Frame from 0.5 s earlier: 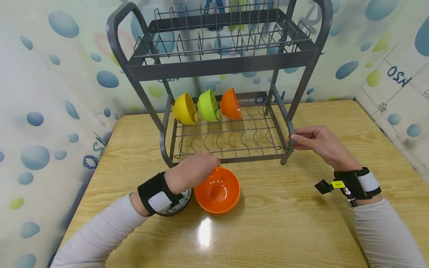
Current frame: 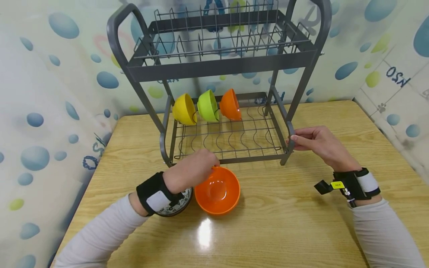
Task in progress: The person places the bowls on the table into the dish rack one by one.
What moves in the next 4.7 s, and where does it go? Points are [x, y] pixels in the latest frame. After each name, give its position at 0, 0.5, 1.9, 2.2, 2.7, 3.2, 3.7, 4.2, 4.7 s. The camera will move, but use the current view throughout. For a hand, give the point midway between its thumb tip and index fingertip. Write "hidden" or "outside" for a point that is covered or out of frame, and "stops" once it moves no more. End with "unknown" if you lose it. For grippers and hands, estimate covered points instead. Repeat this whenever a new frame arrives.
orange plastic bowl: [217, 190] [217, 186] [230, 159] [230, 158] [230, 157] [236, 135] [240, 99] [244, 91] [247, 89]
left hand: [211, 172] [212, 168] [217, 145] [220, 144] [219, 143] [194, 133] [154, 129] [160, 132] [163, 136]
right hand: [287, 136] [287, 136] [264, 161] [247, 181] [244, 174] [248, 147] [251, 106] [248, 91] [251, 87]

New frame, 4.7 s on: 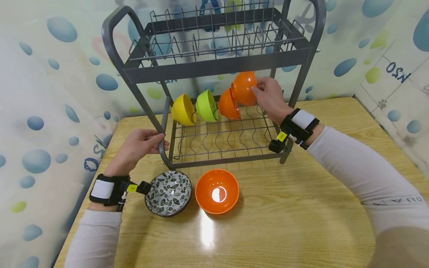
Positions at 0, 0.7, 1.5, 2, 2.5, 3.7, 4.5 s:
orange plastic bowl: [245, 89] [247, 99] [251, 101] stops
right hand: [248, 86] [249, 94] [250, 99] [252, 102] [253, 99] [249, 159] [251, 161]

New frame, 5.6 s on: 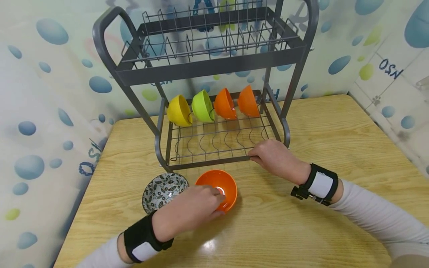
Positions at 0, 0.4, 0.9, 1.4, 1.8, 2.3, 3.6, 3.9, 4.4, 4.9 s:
orange plastic bowl: [217, 189] [217, 189] [216, 190] [216, 191] [217, 191] [220, 182] [223, 178] [223, 172] [230, 150] [239, 127]
left hand: [218, 211] [218, 215] [212, 213] [213, 214] [212, 215] [209, 209] [210, 201] [217, 193] [171, 148] [148, 138]
right hand: [247, 160] [247, 160] [247, 160] [247, 159] [247, 159] [247, 160] [239, 188] [239, 183] [245, 161] [251, 132]

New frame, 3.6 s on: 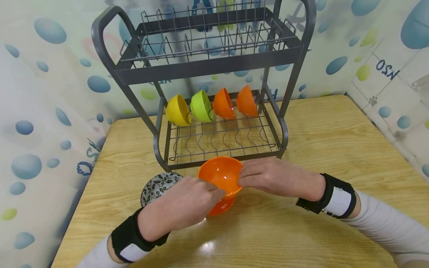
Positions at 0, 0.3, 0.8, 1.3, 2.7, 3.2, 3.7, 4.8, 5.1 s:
orange plastic bowl: [221, 177] [222, 171] [228, 150] [238, 126] [253, 125] stops
left hand: [209, 201] [216, 192] [169, 147] [146, 138] [156, 143] stops
right hand: [237, 187] [237, 182] [243, 160] [249, 131] [257, 124] stops

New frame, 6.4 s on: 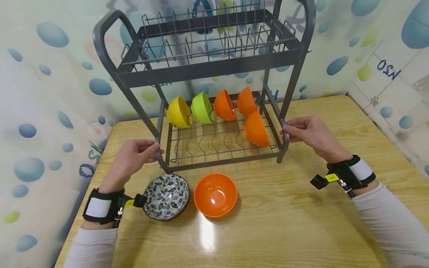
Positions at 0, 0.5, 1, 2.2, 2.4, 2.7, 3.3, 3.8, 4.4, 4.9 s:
orange plastic bowl: [215, 195] [215, 195] [215, 195] [216, 193] [221, 190] [227, 190] [235, 180] [235, 179] [231, 179] [226, 178]
left hand: [155, 146] [169, 156] [218, 211] [213, 214] [214, 213] [219, 211] [225, 206] [226, 204] [223, 203] [219, 200]
right hand: [280, 127] [280, 127] [280, 128] [281, 127] [280, 127] [281, 127] [280, 128] [259, 160] [242, 194] [242, 194]

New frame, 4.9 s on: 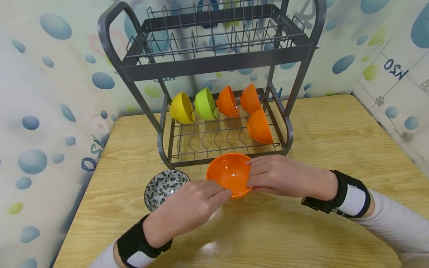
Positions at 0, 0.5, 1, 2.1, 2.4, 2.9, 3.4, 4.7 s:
orange plastic bowl: [231, 176] [231, 161] [229, 145] [231, 125] [232, 127] stops
left hand: [223, 197] [180, 153] [149, 138] [162, 146] stops
right hand: [245, 192] [245, 181] [241, 154] [233, 123] [233, 123] [232, 127] [229, 127] [227, 130]

